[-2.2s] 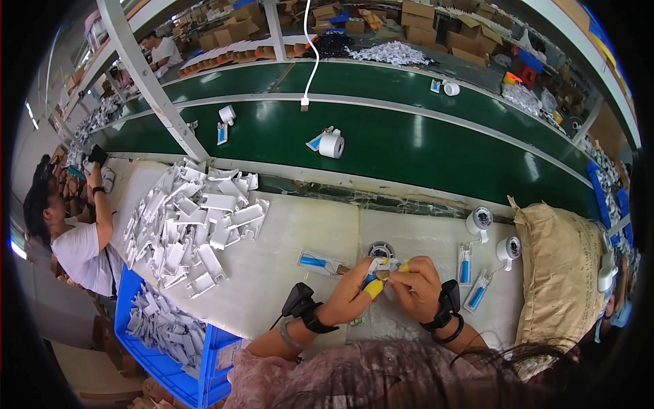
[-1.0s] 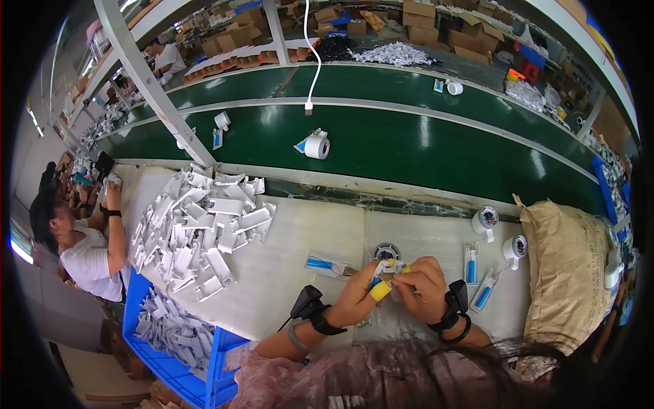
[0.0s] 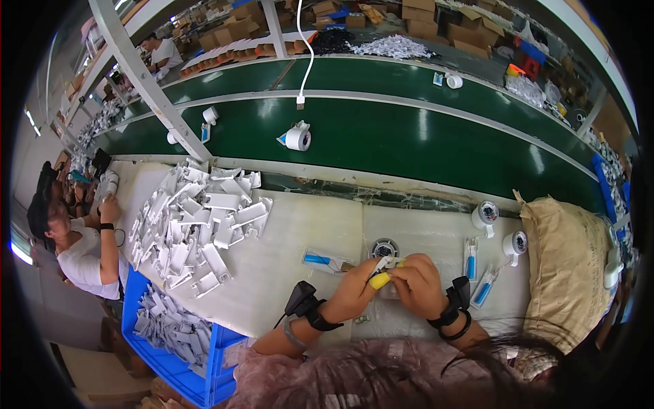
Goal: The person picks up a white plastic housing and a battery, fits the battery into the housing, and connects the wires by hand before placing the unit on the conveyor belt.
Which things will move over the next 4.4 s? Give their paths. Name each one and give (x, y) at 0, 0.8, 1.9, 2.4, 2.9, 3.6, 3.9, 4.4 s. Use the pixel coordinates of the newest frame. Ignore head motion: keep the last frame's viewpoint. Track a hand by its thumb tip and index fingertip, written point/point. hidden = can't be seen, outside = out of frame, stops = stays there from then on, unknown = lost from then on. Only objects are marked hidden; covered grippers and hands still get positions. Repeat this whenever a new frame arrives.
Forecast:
white fan unit with wired battery housing: (385, 267) (373, 273) (350, 128) stops
white fan unit with wired battery housing: (327, 262) (327, 262) (352, 262) (364, 255) (361, 255) (370, 257) stops
left hand: (381, 275)/(388, 264) (381, 278)/(387, 261) (349, 271)/(340, 252) (367, 264)/(364, 242) (359, 258)/(365, 241) (366, 269)/(378, 252) (368, 270)/(381, 252) (376, 273)/(379, 247)
right hand: (394, 278)/(392, 272) (392, 280)/(392, 277) (375, 264)/(371, 260) (391, 254)/(390, 244) (383, 265)/(386, 258) (386, 267)/(387, 262) stops

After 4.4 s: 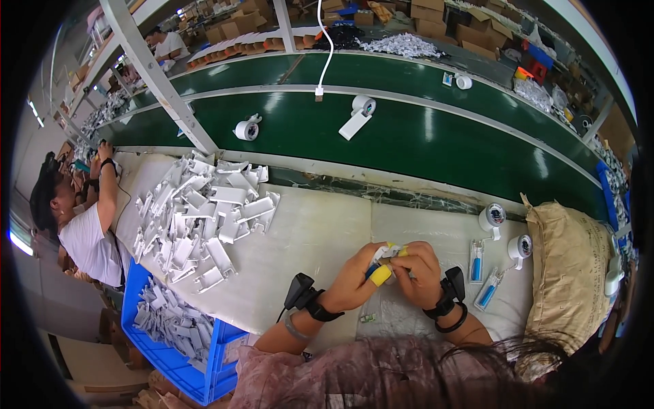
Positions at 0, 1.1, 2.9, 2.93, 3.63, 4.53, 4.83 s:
white fan unit with wired battery housing: (382, 259) (385, 260) (399, 159) stops
white fan unit with wired battery housing: (477, 256) (477, 256) (432, 263) (424, 265) (381, 263) (390, 264) (390, 266)
left hand: (384, 272)/(388, 245) (384, 275)/(389, 253) (386, 276)/(393, 259) (388, 277)/(394, 259) (383, 262)/(388, 250) (381, 275)/(394, 254) (385, 277)/(398, 258)
right hand: (395, 265)/(397, 262) (395, 268)/(395, 266) (428, 279)/(445, 249) (421, 283)/(438, 251) (405, 272)/(402, 265) (405, 275)/(406, 272) (402, 277)/(404, 275)

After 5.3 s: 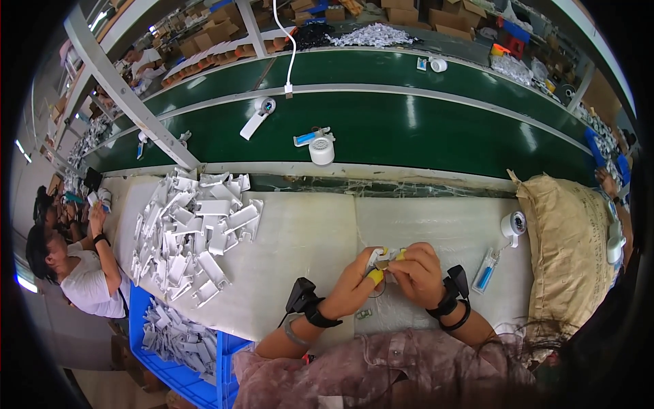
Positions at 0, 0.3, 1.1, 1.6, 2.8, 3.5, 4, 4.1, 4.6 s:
white fan unit with wired battery housing: (380, 262) (378, 262) (376, 267) (380, 264) (383, 267) (382, 246) (383, 129) stops
white fan unit with wired battery housing: (487, 268) (487, 268) (487, 268) (487, 268) (487, 268) (487, 268) (487, 268) (489, 270) (443, 260)
left hand: (376, 274)/(387, 252) (375, 276)/(385, 256) (379, 280)/(387, 256) (381, 276)/(384, 255) (383, 274)/(388, 258) (364, 249)/(370, 234) (380, 269)/(390, 258) (381, 271)/(392, 262) (376, 274)/(386, 261)
right hand: (392, 269)/(393, 266) (392, 271)/(392, 267) (393, 271)/(393, 267) (393, 271)/(393, 266) (390, 275)/(393, 268) (397, 219)/(397, 218) (464, 244)/(464, 230) (497, 251)/(499, 240) (443, 257)/(448, 242)

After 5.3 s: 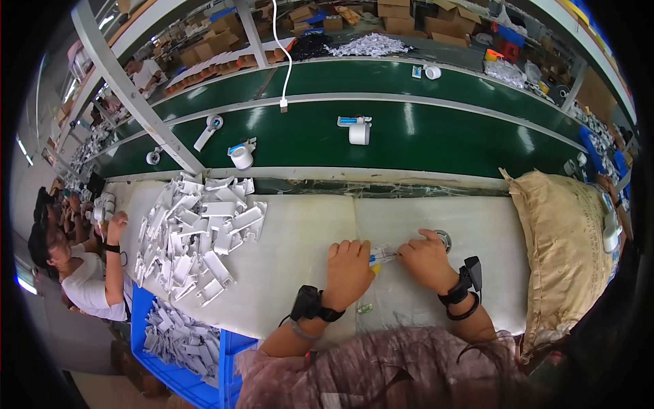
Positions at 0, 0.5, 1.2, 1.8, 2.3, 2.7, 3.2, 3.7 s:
white fan unit with wired battery housing: (380, 256) (365, 251) (367, 253) (378, 256) (377, 258) stops
left hand: (369, 268)/(367, 243) (374, 264)/(363, 237) (366, 256)/(371, 242) (372, 277)/(382, 257) (383, 274)/(386, 250) (379, 270)/(386, 247) (380, 269)/(385, 254) (384, 268)/(390, 260)
right hand: (404, 257)/(404, 254) (395, 255)/(394, 248) (391, 263)/(391, 259) stops

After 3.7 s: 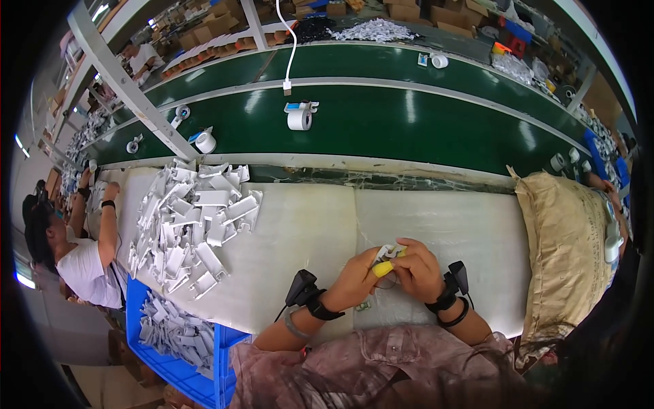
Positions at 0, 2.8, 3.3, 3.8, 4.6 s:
white fan unit with wired battery housing: (385, 258) (341, 108) stops

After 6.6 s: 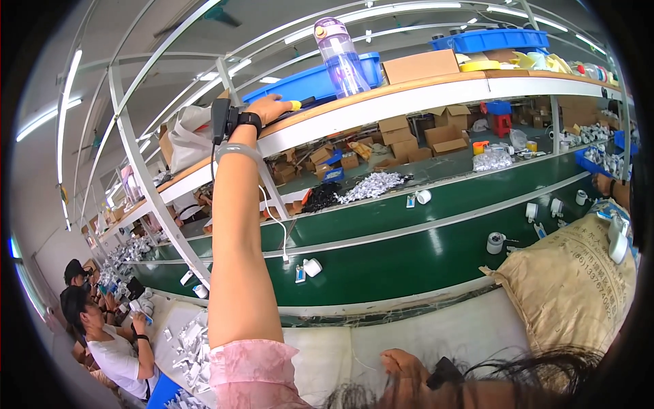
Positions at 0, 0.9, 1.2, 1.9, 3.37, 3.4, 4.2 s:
white fan unit with wired battery housing: (496, 242) (496, 242) (496, 242) (496, 242) (428, 273) (425, 277) (419, 367)
left hand: (296, 106)/(278, 97) (294, 104)/(279, 98) (292, 106)/(278, 103) (284, 97)/(271, 76) (425, 285)/(421, 268) (422, 290)/(418, 274) (393, 359)/(388, 329)
right hand: (381, 363)/(381, 350) (384, 363)/(381, 360) (384, 363)/(382, 358) (384, 364)/(381, 360) (402, 335)/(399, 328) (410, 327)/(407, 321) (408, 348)/(402, 354)

